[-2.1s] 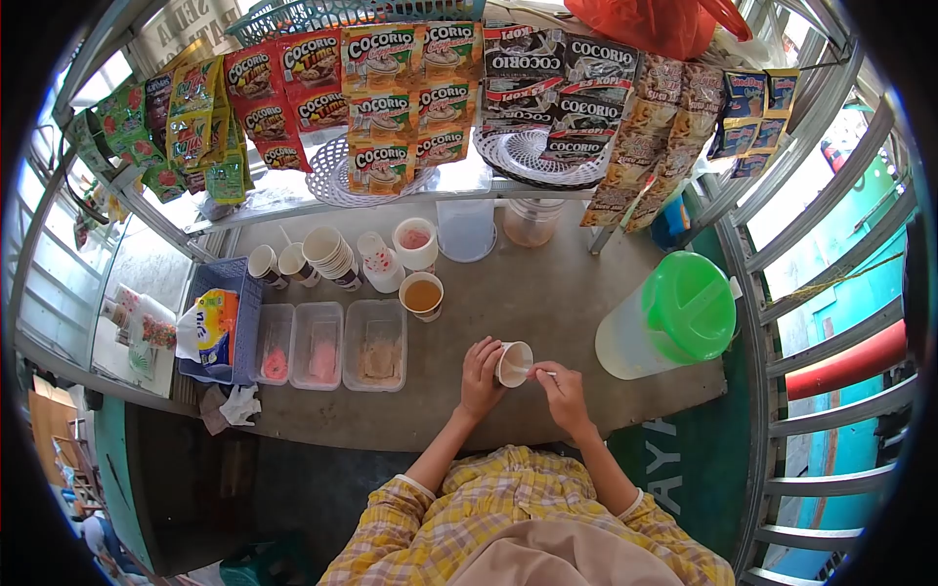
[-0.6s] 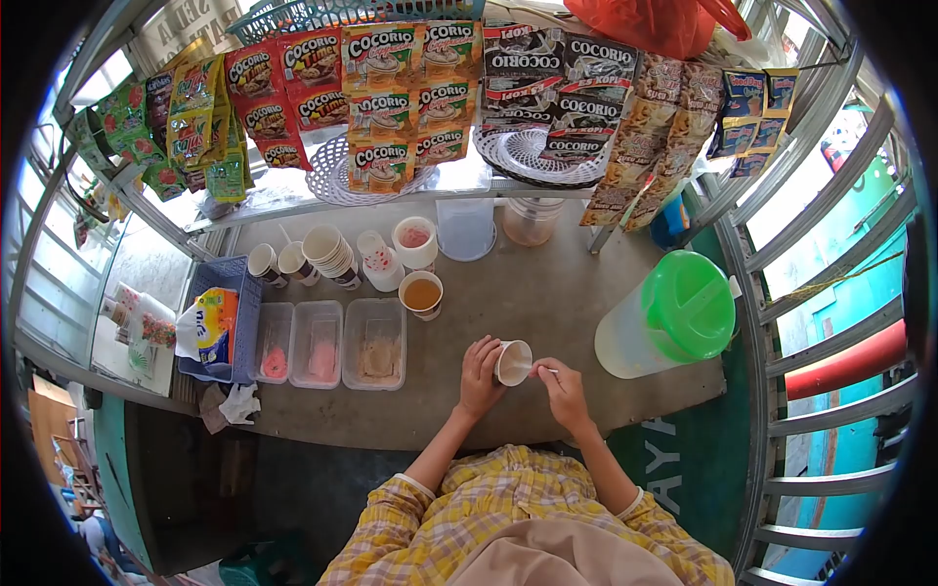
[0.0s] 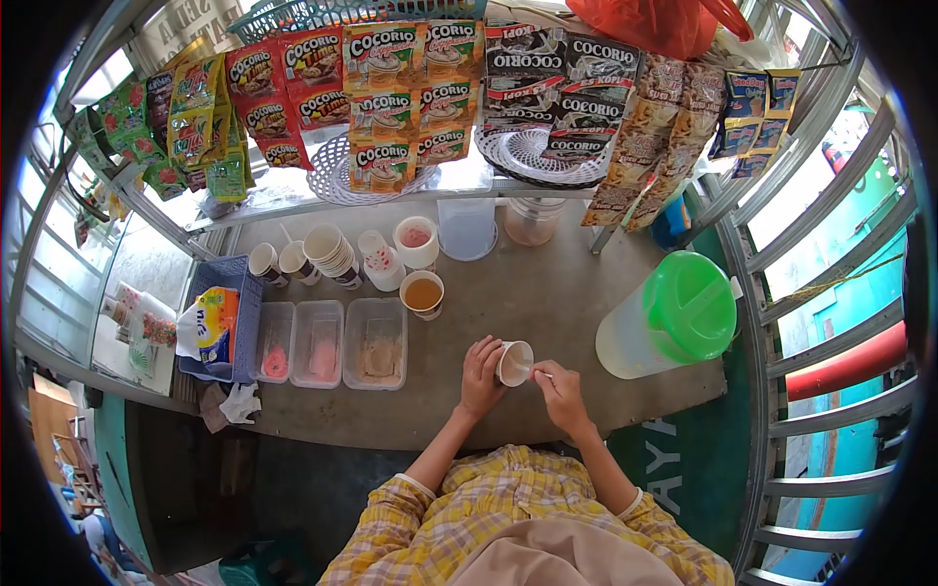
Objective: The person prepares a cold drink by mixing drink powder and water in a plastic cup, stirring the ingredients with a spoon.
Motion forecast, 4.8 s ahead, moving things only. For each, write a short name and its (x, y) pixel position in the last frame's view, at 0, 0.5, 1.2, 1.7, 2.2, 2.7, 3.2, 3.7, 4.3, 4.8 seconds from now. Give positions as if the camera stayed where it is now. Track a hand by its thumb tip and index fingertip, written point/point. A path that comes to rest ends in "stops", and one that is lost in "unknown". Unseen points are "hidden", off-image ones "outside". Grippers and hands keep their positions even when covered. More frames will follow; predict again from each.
left hand: (511, 373)/(502, 348) (511, 372)/(499, 349) (513, 372)/(490, 344) (514, 371)/(484, 341) (513, 373)/(500, 351) (509, 374)/(505, 352) (513, 372)/(487, 342) (512, 371)/(482, 339) (509, 374)/(509, 354) (509, 373)/(505, 352)
right hand: (538, 372)/(531, 375) (541, 372)/(535, 373) (552, 374)/(539, 376) (559, 376)/(547, 376) (543, 379)/(536, 376) (542, 379)/(531, 382) (561, 374)/(548, 377) (575, 371)/(560, 375) (538, 380)/(534, 381) (544, 379)/(533, 384)

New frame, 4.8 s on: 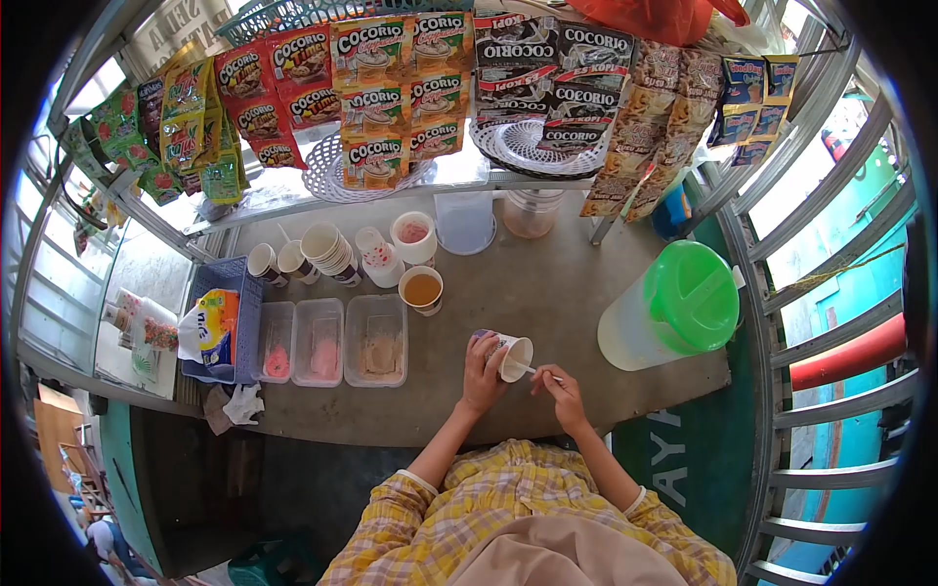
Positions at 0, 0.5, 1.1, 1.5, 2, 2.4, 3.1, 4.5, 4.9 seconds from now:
white paper cup with pink drink: (511, 356) (502, 352) (515, 359) (513, 357) (502, 351) (498, 349) (504, 354) (520, 403) (516, 408)
white plastic spoon: (529, 369) (530, 357) (532, 368) (531, 371) (530, 358) (529, 352) (516, 361) (527, 415) (526, 422)
clear pitcher with green lid: (673, 306) (673, 306) (673, 306) (673, 306) (673, 306) (673, 306) (673, 306) (610, 350) (596, 365)
left hand: (510, 367)/(505, 346) (514, 364)/(485, 335) (514, 369)/(510, 349) (511, 365)/(502, 346) (516, 365)/(485, 334) (516, 366)/(482, 333) (519, 370)/(487, 335) (529, 428)/(511, 378) (525, 434)/(508, 384)
right hand: (545, 373)/(534, 377) (565, 369)/(552, 372) (537, 376)/(531, 374) (542, 375)/(530, 375) (563, 364)/(548, 368) (565, 364)/(551, 367) (608, 366)/(608, 357) (655, 312)/(620, 284) (633, 330)/(599, 299)

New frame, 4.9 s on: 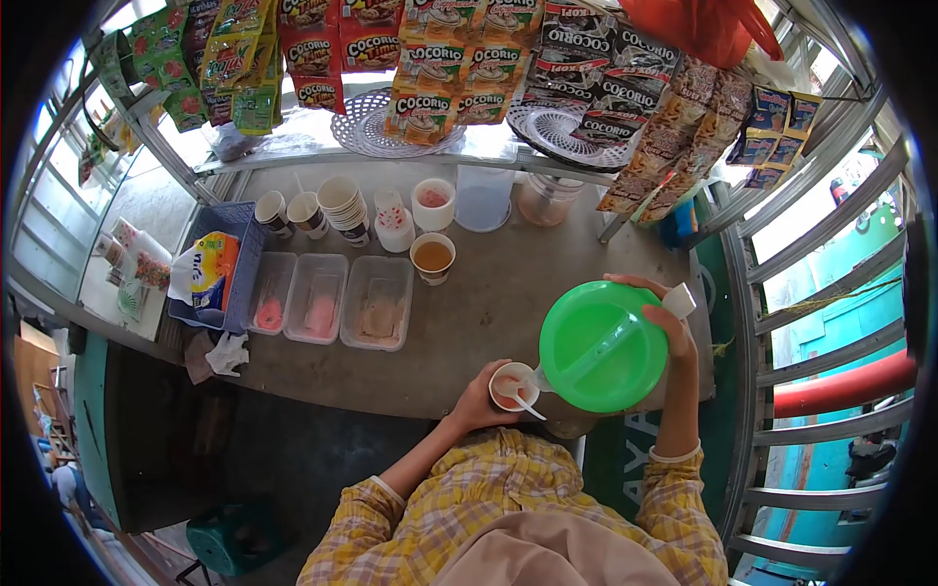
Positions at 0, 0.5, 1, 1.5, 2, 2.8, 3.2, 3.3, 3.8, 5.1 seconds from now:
clear pitcher with green lid: (604, 347) (607, 342) (618, 336) stops
left hand: (518, 415)/(508, 361) (518, 408)/(509, 355) (520, 406)/(510, 354) (529, 409)/(521, 356) (531, 402)/(523, 357) stops
right hand: (648, 313)/(617, 281) (654, 305)/(622, 277) (667, 297)/(632, 271) unknown

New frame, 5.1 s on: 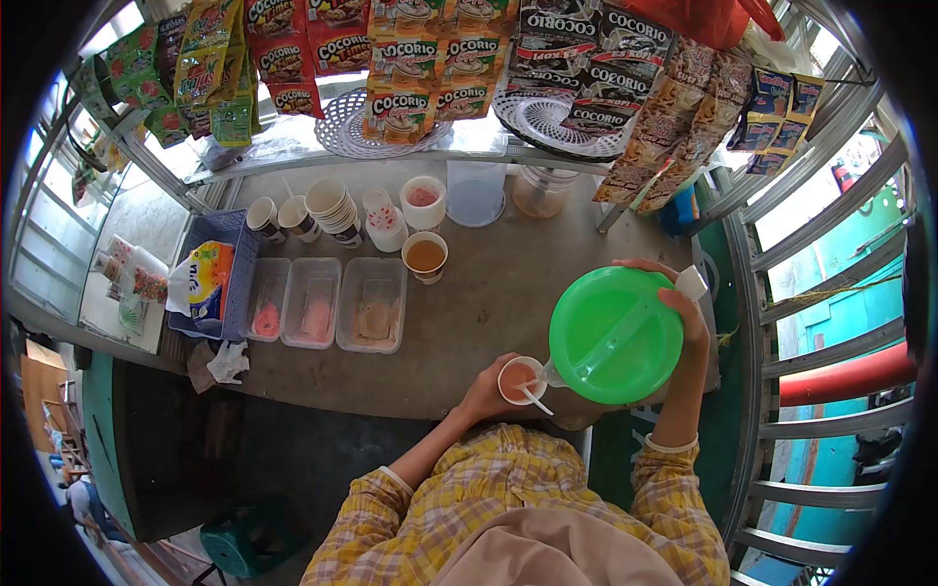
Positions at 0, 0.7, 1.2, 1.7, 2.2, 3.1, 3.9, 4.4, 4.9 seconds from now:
white paper cup with pink drink: (522, 381) (522, 381) (522, 381) (522, 380) (522, 380) (521, 380) (525, 380) (525, 381) (550, 371)
white plastic spoon: (533, 398) (534, 398) (534, 398) (534, 398) (535, 399) (534, 399) (538, 399) (537, 401) (561, 393)
clear pitcher with green lid: (616, 334) (610, 336) (613, 334) (613, 335) (612, 335) (614, 336) (621, 332) (616, 334) (645, 323)
left hand: (532, 400)/(520, 355) (530, 400)/(519, 355) (531, 399)/(519, 355) (532, 399)/(519, 355) (531, 400)/(519, 355) (532, 398)/(519, 355) (535, 402)/(521, 353) (535, 404)/(523, 354) (557, 396)/(549, 342)
right hand: (664, 295)/(625, 267) (656, 295)/(619, 267) (659, 295)/(622, 267) (660, 295)/(622, 267) (660, 296)/(622, 268) (662, 297)/(624, 268) (669, 293)/(629, 265) (662, 297)/(626, 269) (698, 284)/(662, 256)

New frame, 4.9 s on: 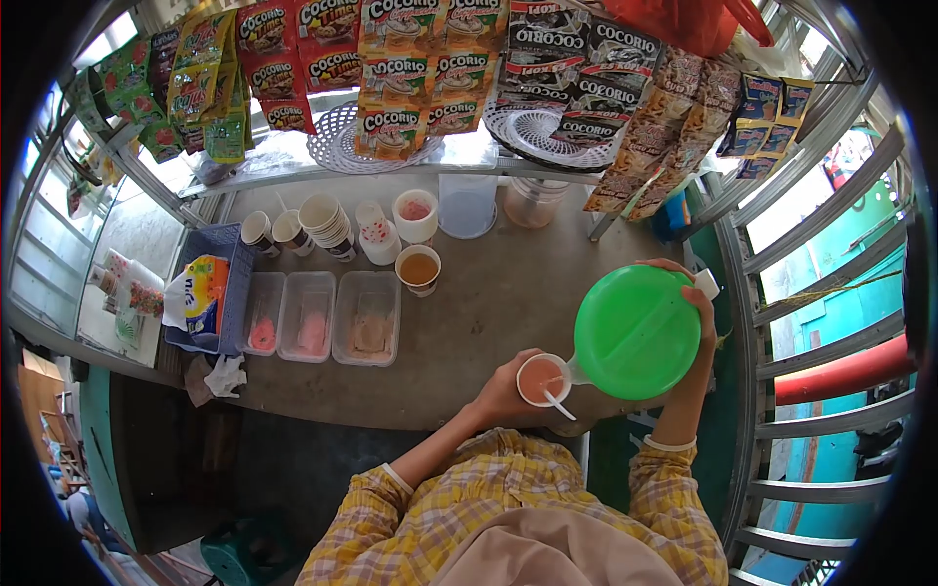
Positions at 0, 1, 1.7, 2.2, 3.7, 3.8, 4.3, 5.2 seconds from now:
white paper cup with pink drink: (544, 381) (500, 346) stops
white plastic spoon: (555, 401) (519, 360) (513, 343) (512, 362) (516, 358) (517, 358) (507, 350) (519, 336)
clear pitcher with green lid: (636, 333) (669, 309) stops
left hand: (552, 405)/(542, 352) (515, 362)/(491, 323) stops
right hand: (689, 292)/(652, 265) (692, 349)/(696, 338) (525, 350)/(520, 342) (520, 372)/(514, 366) (525, 362)/(523, 359) (525, 361)/(523, 359) (518, 361)/(510, 353) (547, 338)/(539, 339)

